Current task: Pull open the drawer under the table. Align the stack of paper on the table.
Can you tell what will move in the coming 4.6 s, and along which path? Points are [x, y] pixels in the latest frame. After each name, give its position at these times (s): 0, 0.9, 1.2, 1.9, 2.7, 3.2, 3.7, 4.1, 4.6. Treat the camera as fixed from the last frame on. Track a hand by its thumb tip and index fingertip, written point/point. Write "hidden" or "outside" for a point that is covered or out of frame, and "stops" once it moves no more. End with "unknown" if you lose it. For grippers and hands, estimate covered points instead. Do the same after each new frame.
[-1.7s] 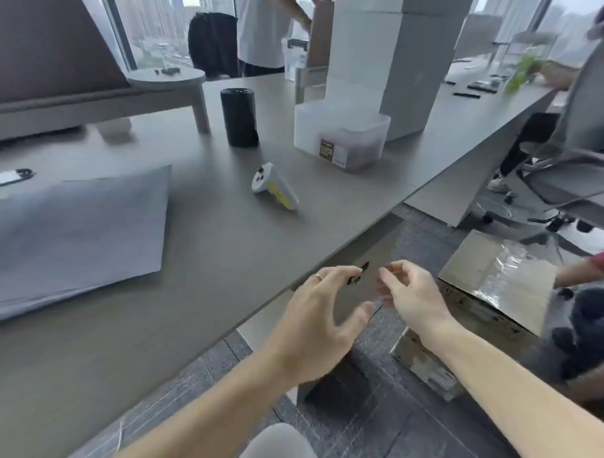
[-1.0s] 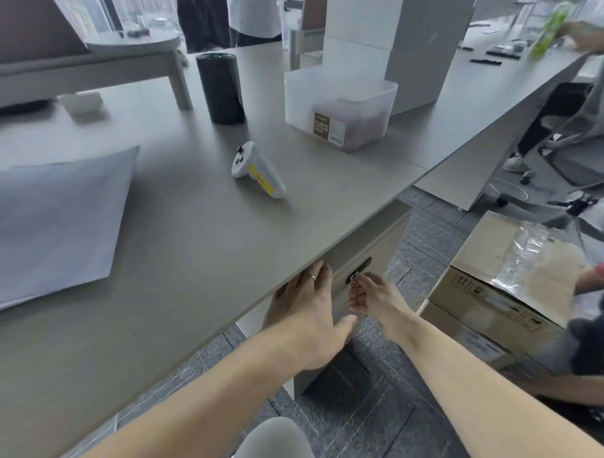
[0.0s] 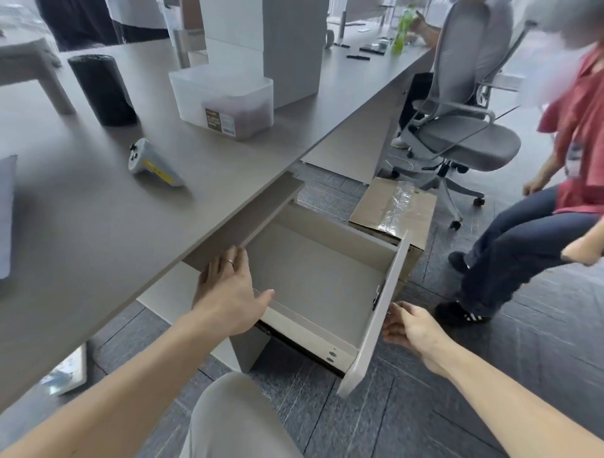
stack of white paper: [5, 215] [5, 215] [5, 215] outside hidden hidden hidden hidden hidden
left hand: [273, 283]/[238, 243] outside outside outside unknown
right hand: [392, 306]/[384, 316] outside outside outside outside outside outside outside outside

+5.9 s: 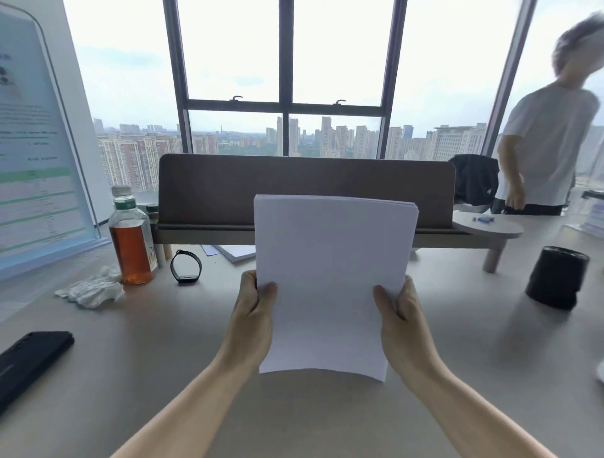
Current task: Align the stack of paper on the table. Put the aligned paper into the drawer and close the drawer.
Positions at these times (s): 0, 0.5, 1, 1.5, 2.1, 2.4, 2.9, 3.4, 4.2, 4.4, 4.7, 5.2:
stack of white paper: [330, 285] [326, 286] [323, 278] [324, 291] [327, 308] [327, 311] [330, 296] [343, 295] outside hidden hidden hidden
left hand: [272, 283]/[276, 285] [264, 296]/[271, 301] [323, 219]/[333, 195] [250, 279]/[259, 267] [255, 309]/[263, 289] [253, 314]/[259, 293] [256, 289]/[262, 273] [320, 221]/[321, 177] [534, 303]/[539, 304] outside outside outside
right hand: [379, 290]/[374, 281] [372, 306]/[368, 292] [382, 274]/[385, 277] [402, 284]/[395, 277] [397, 311]/[392, 291] [398, 316]/[393, 299] [397, 302]/[404, 293] [383, 289]/[375, 281] outside outside unknown

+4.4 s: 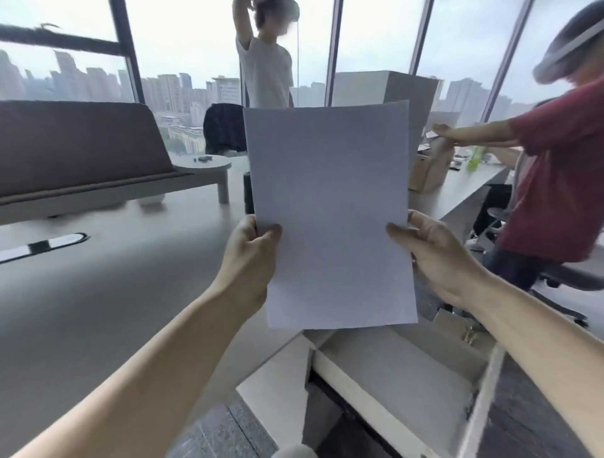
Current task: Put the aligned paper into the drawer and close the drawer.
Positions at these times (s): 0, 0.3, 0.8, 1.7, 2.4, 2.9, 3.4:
gray-beige cabinet drawer: [406, 382] [406, 382] [406, 382] [406, 382] [432, 358] [400, 325] [373, 293]
stack of white paper: [335, 219] [452, 323] [441, 377] [388, 367] [401, 370] [401, 370] hidden
left hand: [276, 234]/[283, 224] [392, 314]/[399, 313] [381, 366]/[372, 353] [389, 397]/[365, 383] [363, 336]/[343, 309] [366, 326]/[350, 306] [359, 325]/[350, 306]
right hand: [389, 229]/[378, 222] [479, 310]/[472, 309] [457, 359]/[456, 364] [398, 354]/[406, 337] [490, 382]/[523, 366] [432, 336]/[441, 342] [369, 321]/[365, 314]

